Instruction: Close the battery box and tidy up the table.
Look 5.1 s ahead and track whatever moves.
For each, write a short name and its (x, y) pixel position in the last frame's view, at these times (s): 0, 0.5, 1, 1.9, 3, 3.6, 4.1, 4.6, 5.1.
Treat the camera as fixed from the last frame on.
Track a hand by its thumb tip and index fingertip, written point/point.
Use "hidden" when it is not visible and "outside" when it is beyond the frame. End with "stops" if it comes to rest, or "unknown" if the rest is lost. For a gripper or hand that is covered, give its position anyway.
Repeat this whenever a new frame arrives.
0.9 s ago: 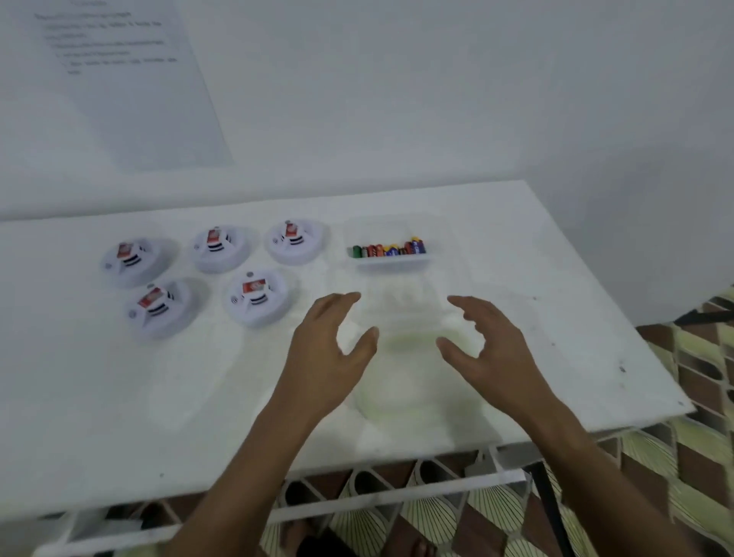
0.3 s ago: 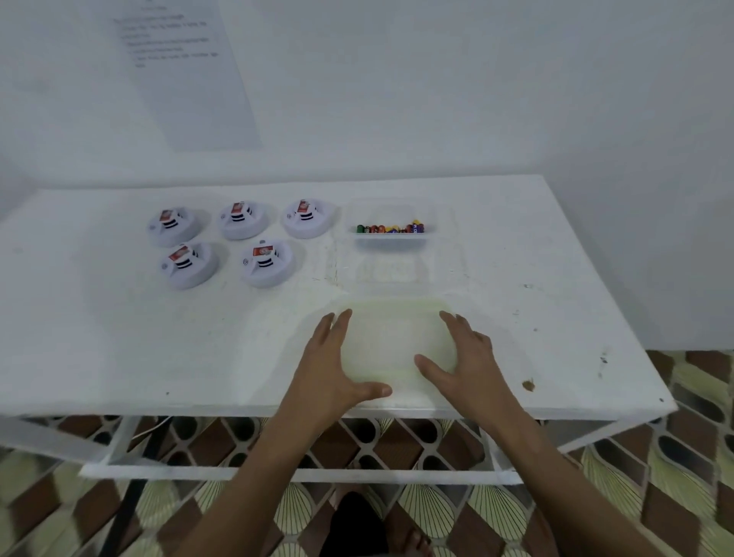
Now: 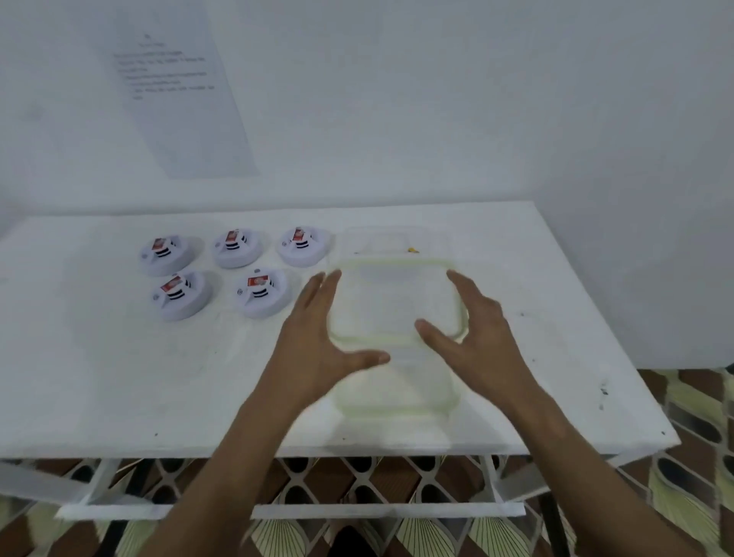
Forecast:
clear lid with green rim: (397, 300) (384, 232) (391, 223) (396, 223) (394, 228) stops
clear lid with green rim: (396, 381) (396, 381) (396, 381) (396, 381) (396, 381) (396, 381) (396, 381) (396, 381) (393, 291)
left hand: (390, 357)/(336, 268) (380, 259)/(349, 210) (384, 248)/(361, 208) (380, 254)/(366, 196) (383, 254)/(359, 195) (384, 246)/(373, 209) (377, 350)/(368, 314) (382, 435)/(357, 344) (378, 336)/(351, 252)
right hand: (418, 324)/(448, 268) (399, 236)/(426, 213) (405, 232)/(428, 210) (404, 244)/(415, 199) (401, 257)/(428, 200) (401, 255)/(414, 211) (447, 339)/(455, 304) (429, 433)/(436, 342) (423, 337)/(432, 257)

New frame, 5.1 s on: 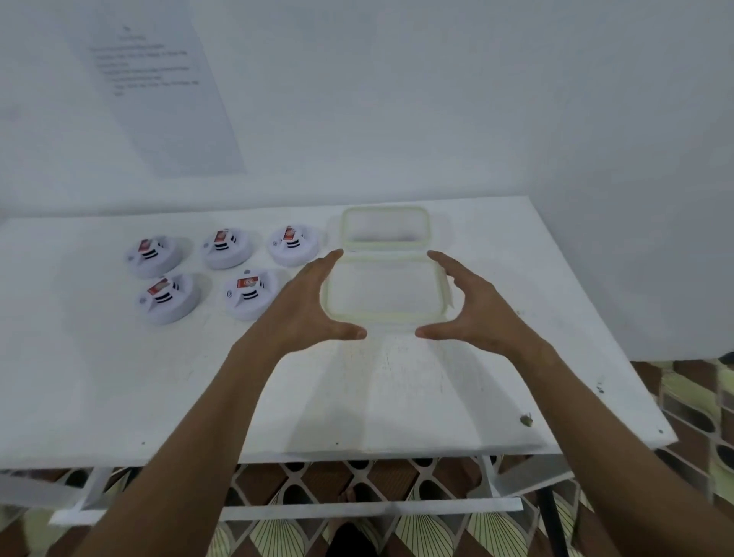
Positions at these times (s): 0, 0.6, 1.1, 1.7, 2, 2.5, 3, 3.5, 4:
left hand: (370, 335)/(342, 249) (366, 333)/(347, 253) (368, 328)/(373, 248) (378, 310)/(342, 240) (363, 287)/(332, 248) (364, 287)/(339, 250) (345, 228)/(358, 221) (363, 265)/(345, 234) (360, 265)/(346, 238)
right hand: (417, 336)/(425, 253) (409, 329)/(420, 253) (398, 329)/(396, 245) (395, 321)/(422, 240) (394, 323)/(436, 255) (397, 302)/(413, 259) (418, 227)/(422, 217) (409, 252)/(418, 227) (404, 255)/(420, 230)

